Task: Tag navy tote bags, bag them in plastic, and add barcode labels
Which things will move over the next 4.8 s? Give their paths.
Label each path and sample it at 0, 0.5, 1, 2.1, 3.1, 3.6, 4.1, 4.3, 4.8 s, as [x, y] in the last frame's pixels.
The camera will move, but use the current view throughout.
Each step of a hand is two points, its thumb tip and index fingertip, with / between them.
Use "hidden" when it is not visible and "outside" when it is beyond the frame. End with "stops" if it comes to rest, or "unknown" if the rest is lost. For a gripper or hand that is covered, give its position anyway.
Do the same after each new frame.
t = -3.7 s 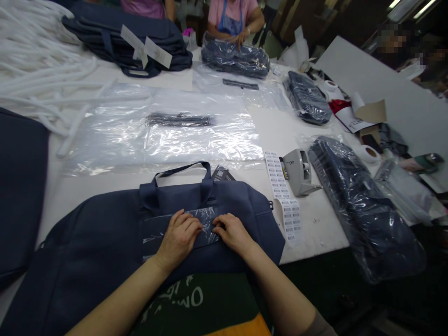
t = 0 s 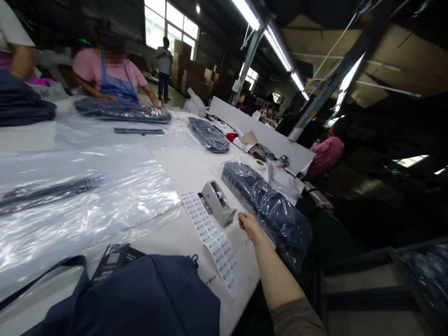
navy tote bag: [98, 313] [98, 313] [98, 313] outside outside outside outside stops
black and white QR code hang tag: [113, 259] [113, 259] [113, 259] [113, 259] [113, 259] outside outside outside outside
right hand: [234, 211]/[234, 215] [187, 234]/[194, 236] outside [66, 307]/[56, 318] [145, 250]/[126, 242] outside outside outside outside/[80, 322]

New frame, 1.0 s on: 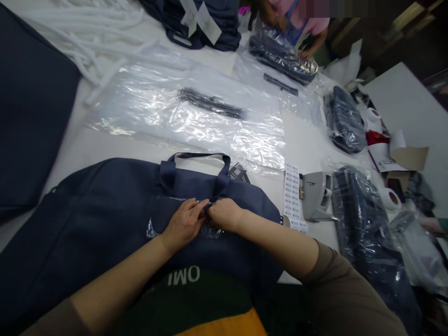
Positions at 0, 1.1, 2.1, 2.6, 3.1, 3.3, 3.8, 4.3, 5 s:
navy tote bag: [150, 227] [171, 232] [194, 203] [232, 239] [201, 279] stops
black Bugatti hang tag with white barcode back: hidden hidden hidden hidden hidden [221, 210] [213, 227] [221, 228] [219, 222]
black and white QR code hang tag: [238, 174] [238, 174] [238, 174] [214, 209] [227, 218] [234, 223] [227, 225] [265, 265] [261, 237]
left hand: [204, 214]/[209, 200] [176, 169]/[173, 171] [213, 154]/[212, 157] unknown
right hand: [209, 222]/[212, 215] [226, 178]/[221, 179] [257, 183]/[252, 169] [232, 218]/[207, 200] [224, 223]/[216, 219] [245, 212]/[240, 215] [261, 218]/[265, 198] [279, 275]/[293, 272] [285, 247]/[290, 228]

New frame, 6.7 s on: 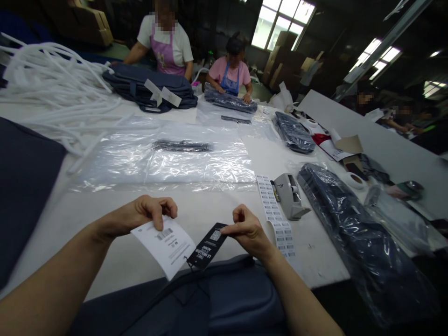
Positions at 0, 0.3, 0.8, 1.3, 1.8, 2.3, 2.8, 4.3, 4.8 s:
black Bugatti hang tag with white barcode back: [165, 245] [176, 271] [193, 260] [182, 236] [182, 242] [179, 241] [191, 233] [186, 237] [192, 248]
black and white QR code hang tag: [208, 246] [210, 248] [223, 241] [231, 241] [239, 241] [238, 237] [237, 241] [252, 246] [247, 243]
left hand: [162, 227]/[156, 230] [159, 219]/[168, 215] [199, 248]/[211, 230] [182, 224]/[192, 203] [147, 246]/[180, 225] [140, 248]/[177, 226] [182, 222]/[178, 231] [183, 240]/[185, 236] [165, 221]/[188, 231]
right hand: [224, 233]/[221, 233] [227, 240]/[218, 234] [233, 233]/[235, 216] [247, 235]/[251, 224] [250, 230]/[255, 225] [249, 231]/[252, 225] [249, 233]/[250, 228] [268, 234]/[269, 236] [262, 231]/[262, 230]

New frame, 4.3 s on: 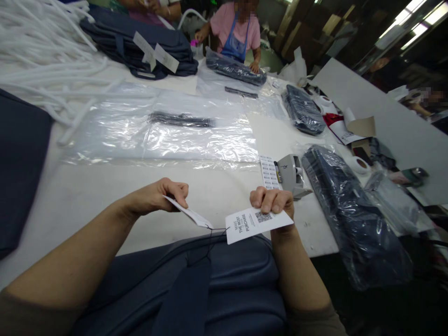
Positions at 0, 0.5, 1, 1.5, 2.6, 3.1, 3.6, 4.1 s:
black Bugatti hang tag with white barcode back: [188, 212] [194, 222] [184, 208] [195, 213] [187, 213] [196, 214] [193, 211] [193, 210]
black and white QR code hang tag: [255, 223] [250, 220] [250, 218] [247, 220] [234, 226] [241, 223] [239, 223] [237, 222]
left hand: [184, 214]/[186, 210] [164, 195]/[189, 206] [172, 206]/[176, 202] [180, 200]/[187, 193] [184, 192]/[187, 191] [155, 215]/[182, 196] [189, 191]/[191, 192] [181, 193]/[183, 196]
right hand: [274, 212]/[273, 215] [268, 209]/[266, 208] [269, 211]/[268, 208] [266, 213]/[265, 208] [251, 216]/[254, 214] [256, 213]/[259, 207] [256, 211]/[258, 208] [254, 213]/[255, 204]

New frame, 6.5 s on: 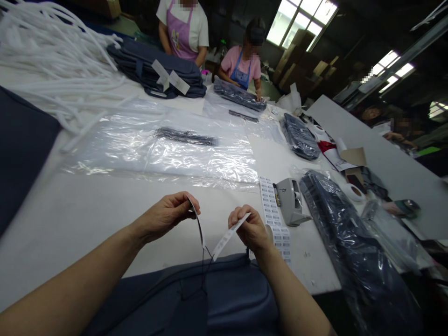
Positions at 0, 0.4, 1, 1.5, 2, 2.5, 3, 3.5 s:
black Bugatti hang tag with white barcode back: [197, 221] [195, 215] [183, 216] [184, 221] [179, 218] [179, 215] [203, 225] [194, 235]
black and white QR code hang tag: [230, 235] [214, 220] [232, 224] [220, 231] [219, 235] [215, 234] [209, 223] hidden
left hand: [195, 201]/[196, 207] [194, 197]/[194, 199] [172, 200]/[172, 199] [176, 200]/[176, 203] [172, 200]/[172, 202] [173, 202]/[174, 206] [208, 210]/[206, 203] [210, 208]/[207, 206]
right hand: [239, 218]/[240, 217] [225, 204]/[223, 202] [247, 211]/[248, 209] [235, 227]/[231, 212] [236, 229]/[236, 217] [242, 236]/[233, 226] [208, 212]/[211, 207] [210, 230]/[202, 228]

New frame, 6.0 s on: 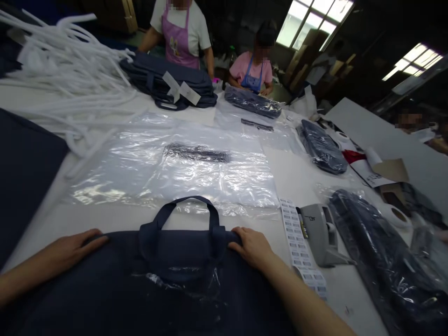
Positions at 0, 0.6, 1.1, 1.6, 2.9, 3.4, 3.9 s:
navy tote bag: [154, 289] outside [144, 329] [154, 308] [176, 290] [192, 284] [167, 266]
right hand: [230, 244]/[233, 231] [229, 235]/[229, 222] [193, 285]/[185, 280] [207, 249]/[215, 226] [227, 278]/[241, 275] [229, 280]/[242, 277] [217, 250]/[221, 235]

